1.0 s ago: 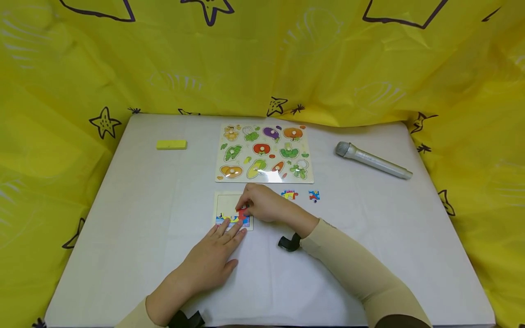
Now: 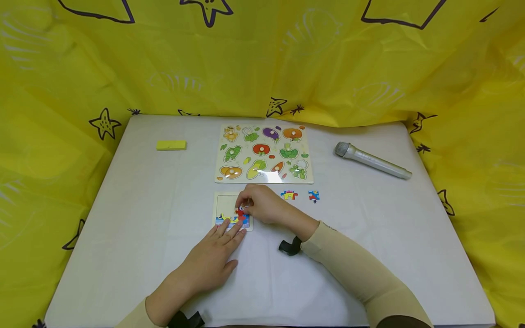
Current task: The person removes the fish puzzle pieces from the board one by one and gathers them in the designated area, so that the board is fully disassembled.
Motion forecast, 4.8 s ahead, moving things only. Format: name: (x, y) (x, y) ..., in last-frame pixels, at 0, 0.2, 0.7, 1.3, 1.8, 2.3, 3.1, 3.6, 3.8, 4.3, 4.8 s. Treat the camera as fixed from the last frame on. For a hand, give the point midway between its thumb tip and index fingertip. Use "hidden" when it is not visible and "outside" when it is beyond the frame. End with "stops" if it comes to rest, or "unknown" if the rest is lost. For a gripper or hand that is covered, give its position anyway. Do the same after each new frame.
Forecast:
red and blue jigsaw edge piece: (242, 211) (241, 211) (242, 207) (270, 199) (303, 204) (316, 214) stops
right hand: (242, 211) (242, 210) (244, 205) (274, 198) (306, 202) (319, 213) (320, 213) (304, 205) (288, 204) (248, 206) (224, 214)

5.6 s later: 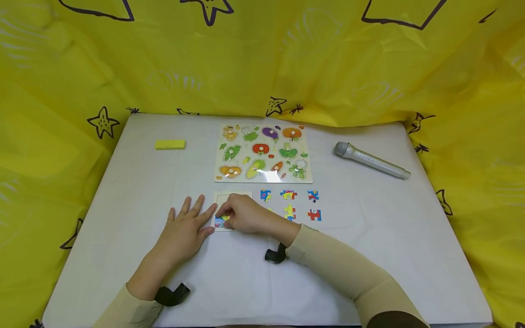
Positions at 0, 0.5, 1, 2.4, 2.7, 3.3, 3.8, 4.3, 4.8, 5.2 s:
light blue jigsaw corner piece: (220, 221) (220, 221) (220, 221) (220, 221) (220, 221) (221, 220) (221, 220) (222, 216) (228, 212) (246, 210)
right hand: (223, 223) (224, 223) (223, 222) (223, 221) (223, 221) (224, 217) (224, 220) (224, 216) (229, 211) (249, 209)

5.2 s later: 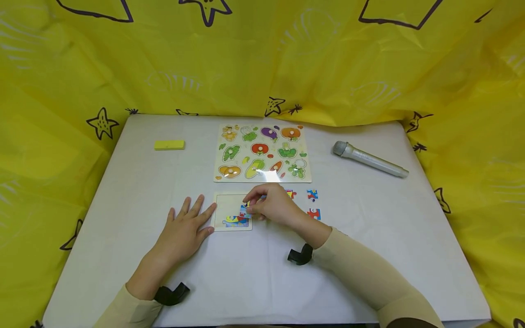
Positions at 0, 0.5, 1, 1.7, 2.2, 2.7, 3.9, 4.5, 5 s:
light blue jigsaw corner piece: (245, 210) (267, 213) (270, 226) (267, 233) stops
right hand: (248, 209) (272, 211) (276, 221) (271, 230) (272, 229) (271, 230) (230, 218) (233, 222) (232, 222)

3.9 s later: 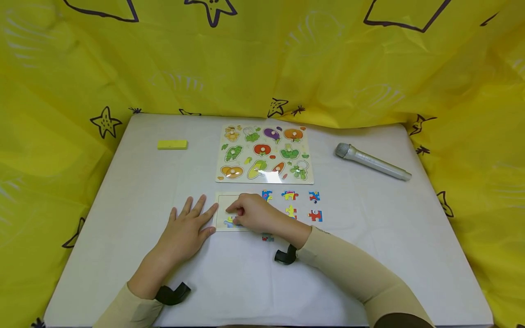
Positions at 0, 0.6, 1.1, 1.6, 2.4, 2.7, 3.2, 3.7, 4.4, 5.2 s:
yellow and blue jigsaw edge piece: (231, 222) (231, 221) (231, 221) (232, 222) (231, 222) (230, 218) (238, 217) (259, 217) (282, 221) (293, 233)
right hand: (232, 218) (235, 222) (234, 222) (235, 221) (232, 221) (233, 216) (242, 215) (263, 216) (287, 220) (299, 231)

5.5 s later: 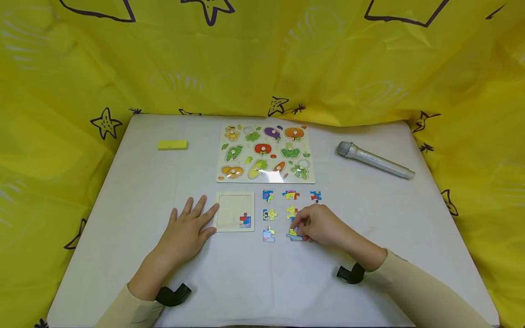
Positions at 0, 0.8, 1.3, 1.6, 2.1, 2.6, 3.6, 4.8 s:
right hand: (301, 232) (299, 231) (298, 230) (294, 225) (267, 217) (245, 217) (244, 222) (245, 223)

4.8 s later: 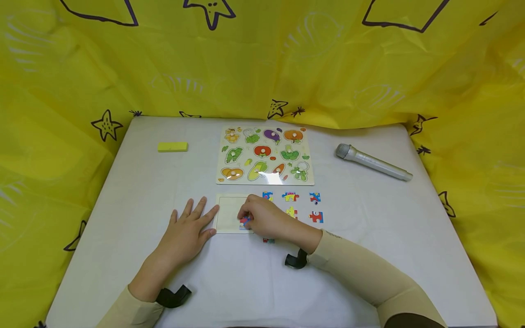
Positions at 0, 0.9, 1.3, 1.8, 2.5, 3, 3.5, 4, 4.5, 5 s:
red and blue jigsaw corner piece: (245, 222) (245, 223) (244, 223) (243, 221) (261, 218) (294, 216) (319, 228) (318, 234) stops
right hand: (245, 224) (246, 223) (245, 223) (245, 222) (262, 217) (296, 216) (322, 227) (322, 232) stops

